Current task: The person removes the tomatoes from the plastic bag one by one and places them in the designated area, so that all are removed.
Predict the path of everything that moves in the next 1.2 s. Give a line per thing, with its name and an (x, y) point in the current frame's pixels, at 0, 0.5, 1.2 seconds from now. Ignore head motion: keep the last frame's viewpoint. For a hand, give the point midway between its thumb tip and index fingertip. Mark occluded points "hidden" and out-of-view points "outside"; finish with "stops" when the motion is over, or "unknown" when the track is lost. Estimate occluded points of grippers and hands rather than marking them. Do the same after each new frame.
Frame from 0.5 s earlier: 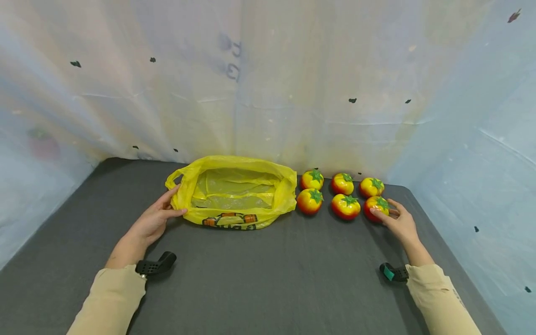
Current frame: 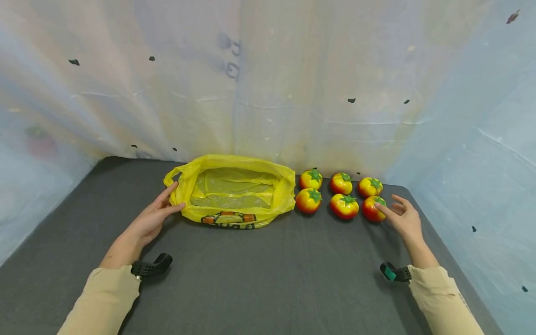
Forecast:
right hand: (383, 198) (371, 190) (342, 187)

